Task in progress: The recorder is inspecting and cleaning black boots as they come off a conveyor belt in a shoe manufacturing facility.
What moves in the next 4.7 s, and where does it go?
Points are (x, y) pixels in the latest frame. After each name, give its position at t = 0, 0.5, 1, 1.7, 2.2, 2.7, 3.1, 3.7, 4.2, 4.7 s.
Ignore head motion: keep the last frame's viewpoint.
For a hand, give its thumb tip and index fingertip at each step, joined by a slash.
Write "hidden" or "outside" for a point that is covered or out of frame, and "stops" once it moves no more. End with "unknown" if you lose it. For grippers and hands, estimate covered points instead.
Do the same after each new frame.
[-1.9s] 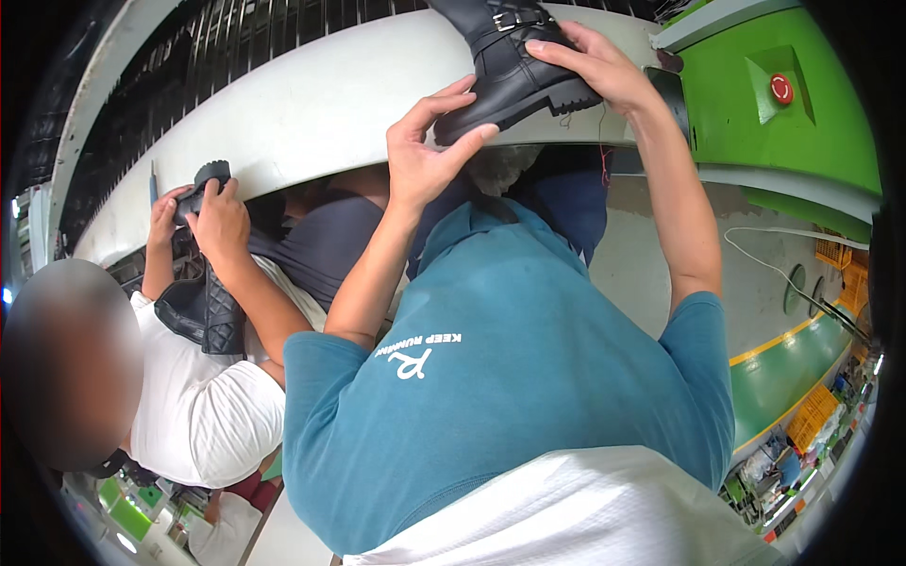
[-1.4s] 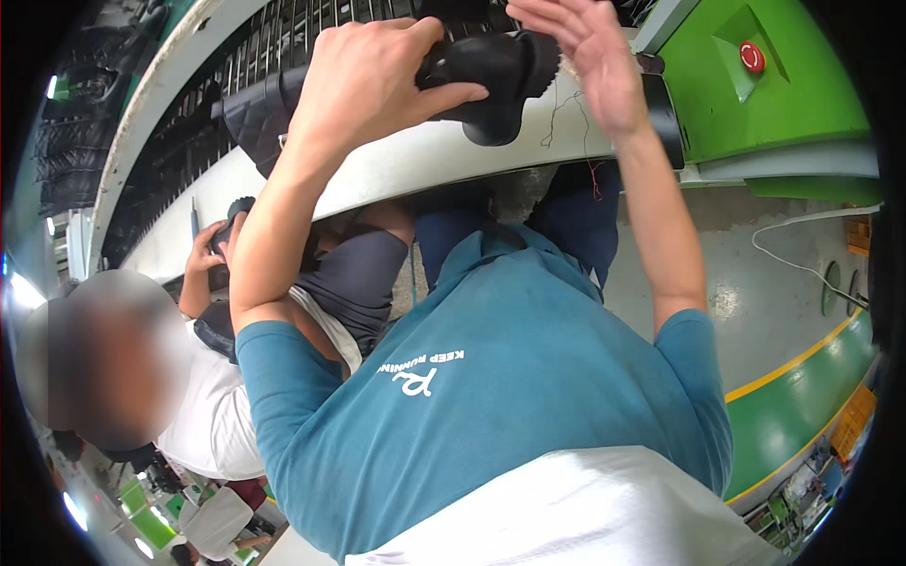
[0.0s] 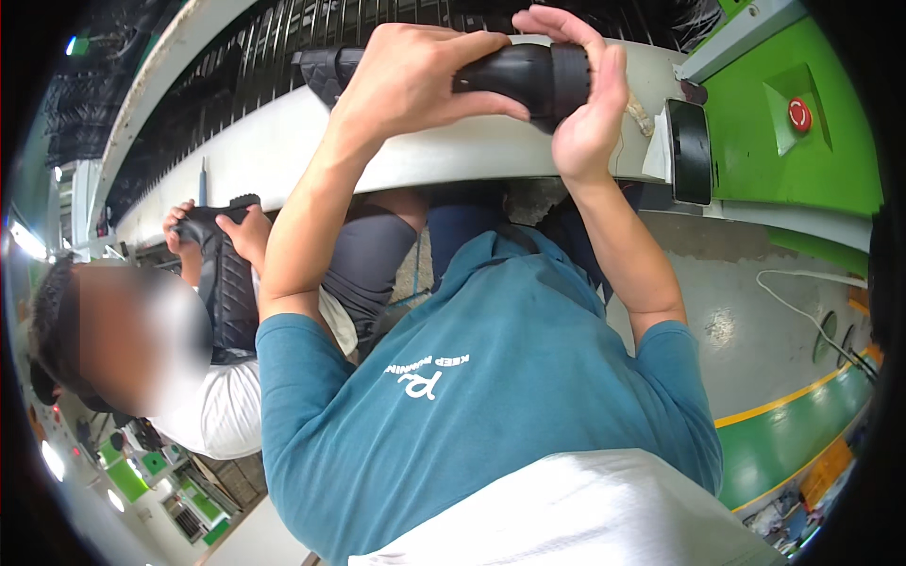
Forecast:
black quilted buckle boot: (503, 79) (468, 134) (506, 132) (503, 131) (491, 120) (433, 138) (442, 141) (453, 130) (457, 105) (463, 106)
left hand: (505, 107)/(496, 45) (441, 159)/(436, 128) (514, 159)/(508, 94) (510, 157)/(509, 104) (500, 162)/(482, 79) (446, 174)/(412, 135) (473, 158)/(431, 127) (466, 157)/(435, 130) (434, 165)/(397, 126) (552, 184)/(536, 132)
right hand: (599, 48)/(529, 15) (530, 160)/(519, 129) (540, 154)/(516, 136) (531, 149)/(518, 101) (510, 147)/(503, 57) (473, 160)/(463, 135) (462, 147)/(461, 132) (480, 164)/(478, 107) (609, 85)/(627, 53) (642, 72)/(632, 50)

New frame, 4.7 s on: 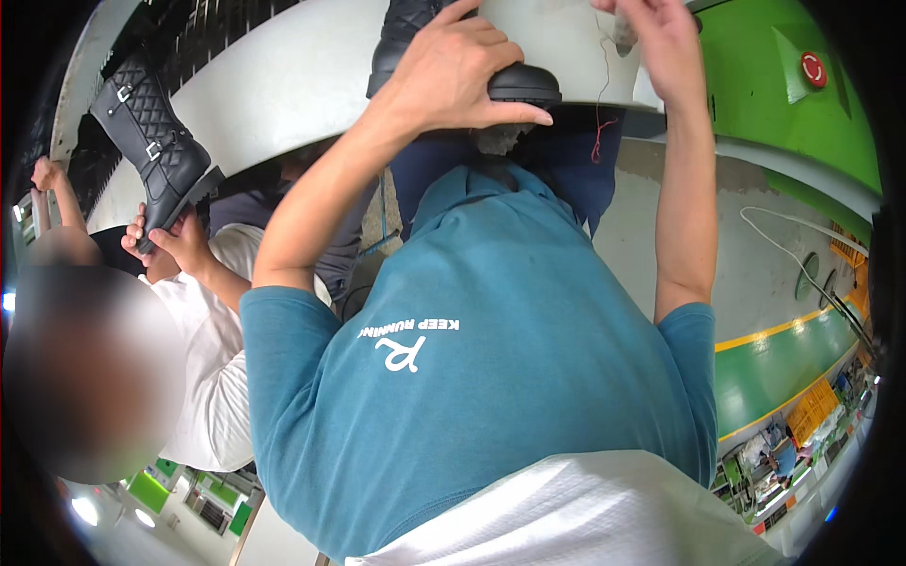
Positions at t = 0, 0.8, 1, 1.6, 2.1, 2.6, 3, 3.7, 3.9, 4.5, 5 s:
black quilted buckle boot: (425, 35) (485, 95) (482, 95) (483, 95) (477, 79) (440, 35) (419, 24) hidden hidden hidden hidden
knife with tape-wrapped handle: (624, 25) (501, 74) (498, 76) (508, 72) outside (585, 15) stops
left hand: (535, 115)/(513, 59) (498, 150)/(512, 54) (501, 152)/(514, 54) (503, 147)/(519, 60) (511, 127)/(491, 64) (386, 39)/(382, 34) (404, 78)/(389, 45) unknown
right hand: outside outside/(540, 4) outside/(537, 20) outside (553, 21)/outside (463, 115)/(494, 57) (475, 111)/(489, 62) (583, 21)/outside (586, 24)/(592, 0) (602, 27)/(609, 6) (598, 31)/(609, 13)

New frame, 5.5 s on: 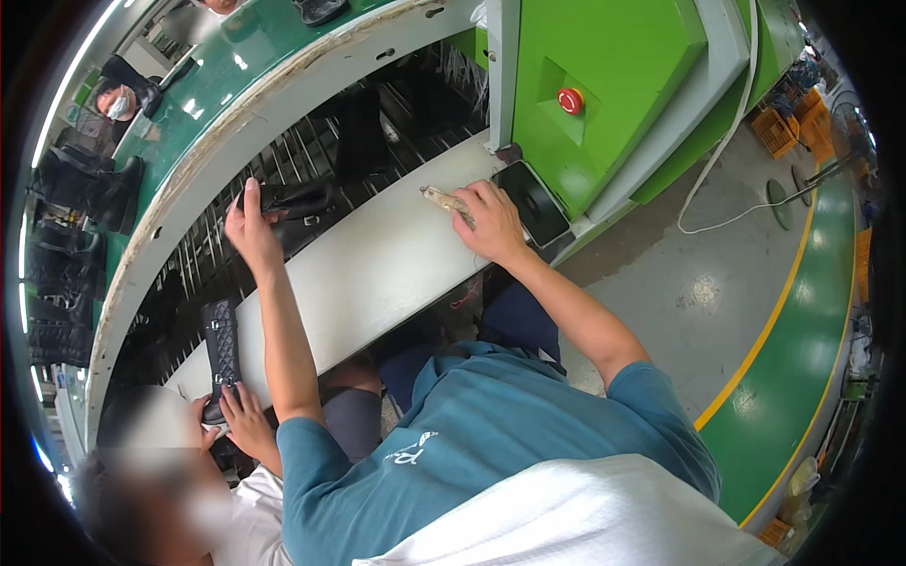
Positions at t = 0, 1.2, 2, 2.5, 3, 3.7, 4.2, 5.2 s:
black quilted buckle boot: (300, 209) (371, 315) (361, 298) (410, 314) (447, 281) (440, 287) (460, 268) (515, 268)
black rubber boot sole: hidden hidden hidden outside outside outside (281, 179) (339, 248)
left hand: (244, 184)/(256, 193) (304, 248)/(297, 221) (325, 246)/(359, 237) (351, 258)/(401, 283) (436, 18)/(414, 23) outside (198, 165)/(189, 160) (339, 231)/(331, 226)
right hand: (456, 212)/(457, 195) (325, 272)/(343, 276) (388, 260)/(397, 273) (399, 235)/(394, 248) (433, 214)/(410, 234) (431, 219)/(404, 229) (436, 206)/(407, 235) (460, 200)/(417, 242)

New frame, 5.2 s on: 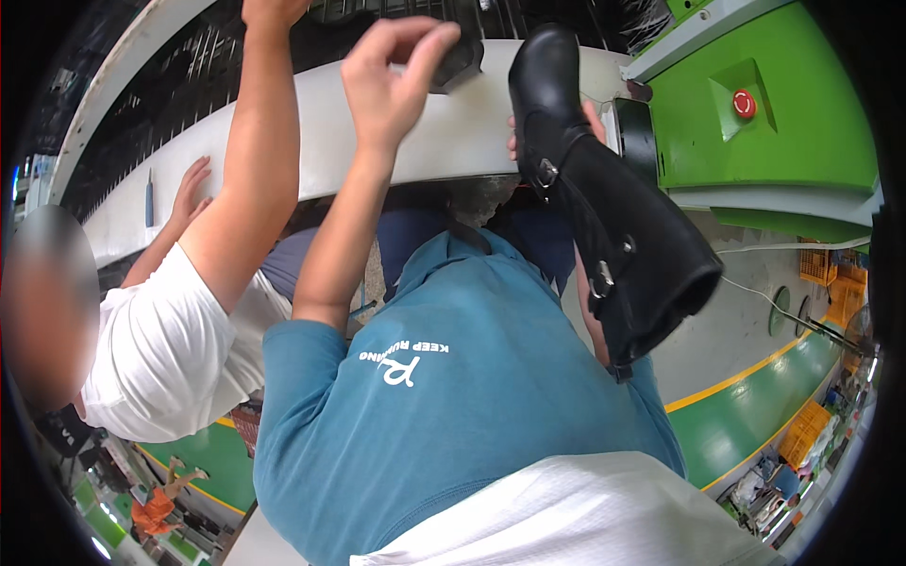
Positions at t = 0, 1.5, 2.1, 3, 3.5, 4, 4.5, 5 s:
black quilted buckle boot: (592, 191) (533, 231) (527, 231) (517, 237) (512, 245) (545, 210) (543, 225) (561, 235)
black rubber boot sole: (456, 57) (453, 82) (463, 59) (448, 77) (429, 75) (496, 96) (497, 120) (510, 130)
left hand: (454, 43)/(445, 33) (377, 29)/(499, 35) (507, 115)/(496, 49) (507, 129)/(486, 69) (488, 123)/(464, 76) (458, 135)/(433, 84) (456, 136)/(470, 124) (493, 207)/(489, 126)
right hand: (581, 96)/(513, 106) (549, 138)/(502, 125) (549, 151)/(501, 135) (548, 170)/(499, 140) (540, 189)/(515, 162) (569, 166)/(573, 131) (579, 164)/(573, 136) (585, 177)/(581, 134)

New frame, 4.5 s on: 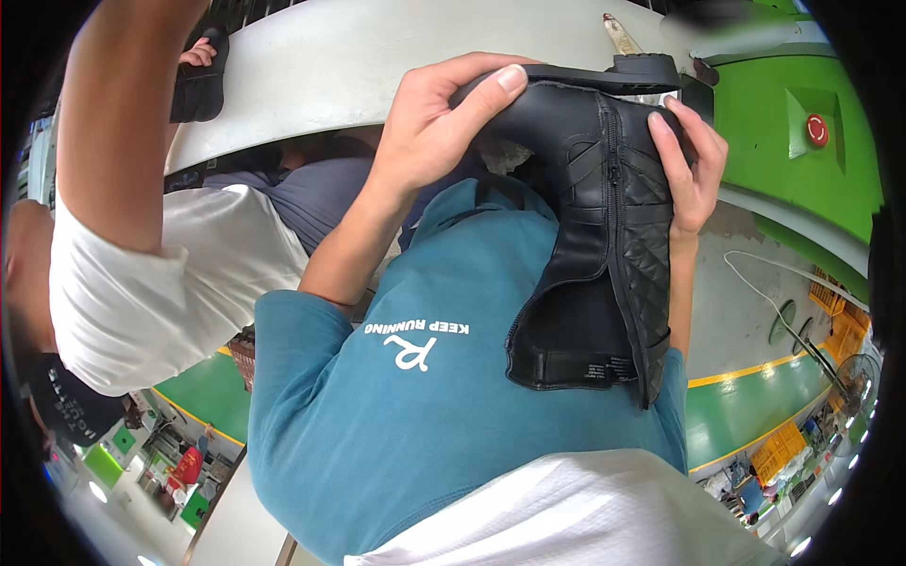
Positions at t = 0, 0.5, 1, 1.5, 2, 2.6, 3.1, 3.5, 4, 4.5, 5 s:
black quilted buckle boot: (602, 205) (621, 222) (617, 184) (545, 50) (494, 61) (526, 55) (571, 16) (548, 21) (537, 30) (567, 28) (572, 44)
black rubber boot sole: (580, 76) (597, 93) (539, 72) (524, 113) (480, 103) (537, 92) (592, 85) (622, 61) (623, 49) (631, 56) (640, 71)
left hand: (520, 82)/(535, 70) (550, 173)/(563, 78) (521, 155)/(521, 59) (465, 138)/(471, 84) (485, 112)/(470, 57) (508, 102)/(495, 73) (546, 91)/(542, 31) (569, 69)/outside (595, 30)/outside (603, 57)/outside (570, 88)/(598, 9)
right hand: (649, 144)/(653, 114) (654, 161)/(664, 115) (635, 129)/(623, 74) (604, 32)/(593, 56) (517, 107)/(504, 73) (553, 39)/(564, 21) (607, 23)/outside (673, 25)/outside (677, 16)/outside (680, 20)/outside (678, 42)/outside

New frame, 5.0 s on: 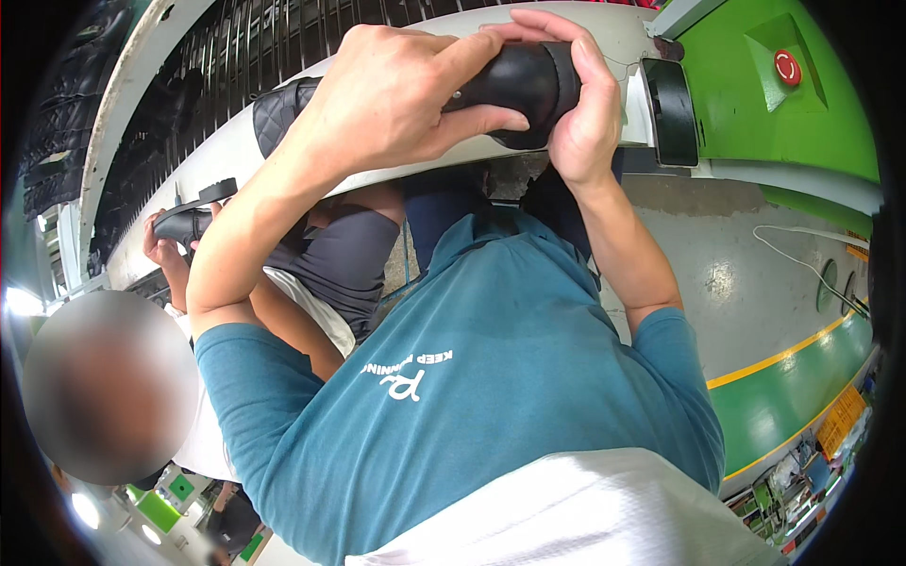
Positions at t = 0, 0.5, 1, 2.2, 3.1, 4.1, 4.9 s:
black quilted buckle boot: (488, 85) (458, 94) (437, 143) (448, 131) (472, 78) (500, 134) (446, 86)
black rubber boot sole: (563, 85) (533, 90) (478, 172) (478, 163) (557, 128) (523, 150) (530, 144)
knife with tape-wrapped handle: (534, 69) (534, 69) (534, 69) (534, 69) (596, 21) (491, 113) (629, 65)
left hand: (500, 127)/(502, 41) (468, 125)/(478, 48) (419, 182)/(414, 153) (461, 162)/(431, 128) (538, 153)/(518, 86) (522, 170)/(518, 89) (529, 155)/(518, 98)
right hand: (587, 40)/(523, 18) (531, 74)/(503, 41) (496, 160)/(479, 134) (504, 153)/(480, 92) outside outside/(486, 17) outside/(645, 2)

